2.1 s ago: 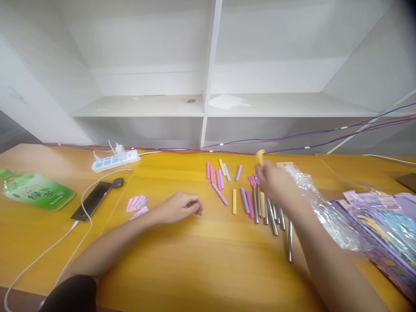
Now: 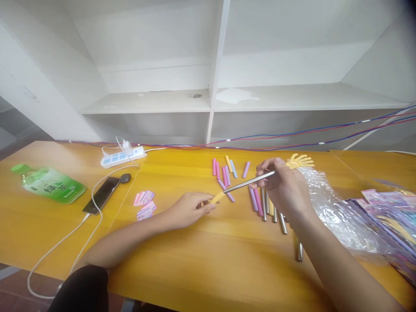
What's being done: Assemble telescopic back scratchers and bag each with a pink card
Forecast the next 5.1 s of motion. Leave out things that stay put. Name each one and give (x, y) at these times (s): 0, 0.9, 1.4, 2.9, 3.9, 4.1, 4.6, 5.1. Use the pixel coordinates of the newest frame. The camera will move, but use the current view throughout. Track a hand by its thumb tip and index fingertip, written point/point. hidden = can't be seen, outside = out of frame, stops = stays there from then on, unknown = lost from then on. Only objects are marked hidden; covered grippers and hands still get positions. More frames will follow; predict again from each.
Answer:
yellow-claw telescopic back scratcher: (265, 176) (266, 177) (267, 177) (266, 180) (266, 181) (266, 182) (261, 184) (257, 187)
yellow handle sleeve: (216, 198) (214, 194) (214, 193) (212, 190) (212, 193) (212, 193) (213, 194) (214, 196)
left hand: (215, 206)/(216, 209) (209, 197)/(211, 199) (210, 196)/(211, 197) (207, 194)/(210, 196) (206, 196)/(210, 198) (206, 197)/(210, 198) (207, 199)/(211, 200) (208, 201)/(211, 202)
right hand: (273, 158)/(262, 169) (273, 162)/(263, 170) (273, 162)/(265, 172) (274, 168)/(265, 178) (274, 170)/(262, 181) (272, 171)/(261, 182) (268, 173)/(256, 185) (263, 177)/(251, 188)

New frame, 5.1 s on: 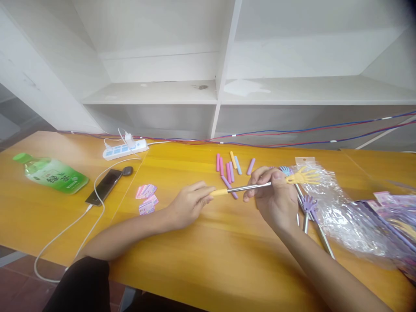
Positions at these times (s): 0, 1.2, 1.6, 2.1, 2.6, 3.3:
yellow-claw telescopic back scratcher: (266, 185) (255, 192) (253, 193) (250, 195) (249, 197) (247, 186)
right hand: (274, 174)/(260, 185) (262, 182)/(247, 193) (258, 184)/(245, 195) (255, 186)/(241, 196) (254, 188)/(241, 199) (255, 179)/(241, 174)

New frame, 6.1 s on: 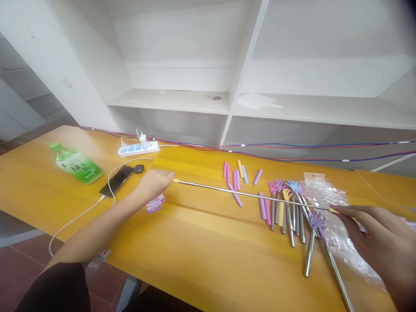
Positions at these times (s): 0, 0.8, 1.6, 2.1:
yellow-claw telescopic back scratcher: (260, 196) (228, 186) (237, 184) (241, 182)
yellow handle sleeve: (174, 180) (208, 182) hidden hidden
left hand: (164, 177)/(166, 181) (198, 181)/(198, 183) (212, 180)/(209, 182) (207, 177)/(210, 177)

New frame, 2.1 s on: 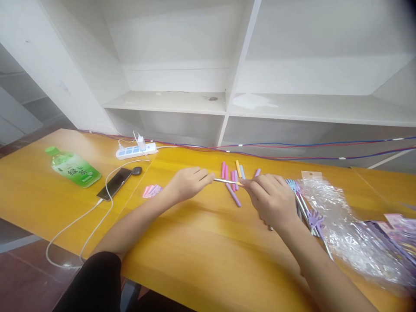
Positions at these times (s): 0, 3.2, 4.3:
yellow-claw telescopic back scratcher: (238, 183) (235, 186) (238, 193)
left hand: (204, 178)/(208, 179) (203, 179)/(206, 178) (211, 192)/(214, 192)

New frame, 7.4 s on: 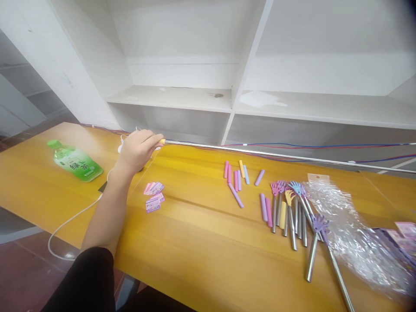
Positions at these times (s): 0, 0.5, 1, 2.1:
yellow-claw telescopic back scratcher: (292, 157) (261, 167) (254, 179) (244, 200)
yellow handle sleeve: (162, 141) (192, 162) (204, 175) hidden
left hand: (161, 142)/(161, 140) (189, 162)/(189, 161) (198, 174)/(201, 174) (216, 197)/(218, 196)

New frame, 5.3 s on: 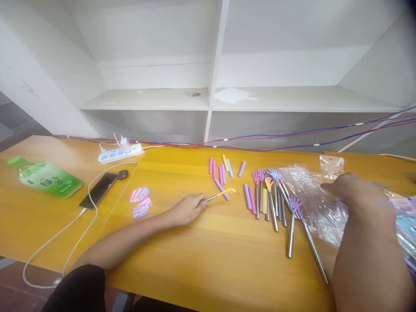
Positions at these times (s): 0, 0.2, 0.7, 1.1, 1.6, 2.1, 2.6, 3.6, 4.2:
yellow-claw telescopic back scratcher: (212, 198) (208, 193) (210, 201) (208, 197) (229, 187) (243, 187) (243, 191) (225, 196) (224, 195)
clear plastic bag: (333, 175) (351, 148) (241, 172) (200, 192) (193, 189) (203, 209) (199, 203) (189, 183) (194, 184)
left hand: (207, 201)/(206, 206) (206, 199)/(209, 191) (217, 223)/(219, 218) (217, 214)/(216, 213) (206, 194)/(214, 199) (211, 204)/(216, 211) (213, 204)/(211, 200) (191, 176)/(197, 178) (195, 180)/(200, 179)
right hand: (321, 183)/(333, 184) (331, 168)/(355, 161) (216, 201)/(215, 169) (208, 192)/(214, 202) (227, 185)/(227, 195) (249, 195)/(250, 198) (241, 194)/(242, 201) (222, 194)/(226, 207) (222, 193)/(223, 204)

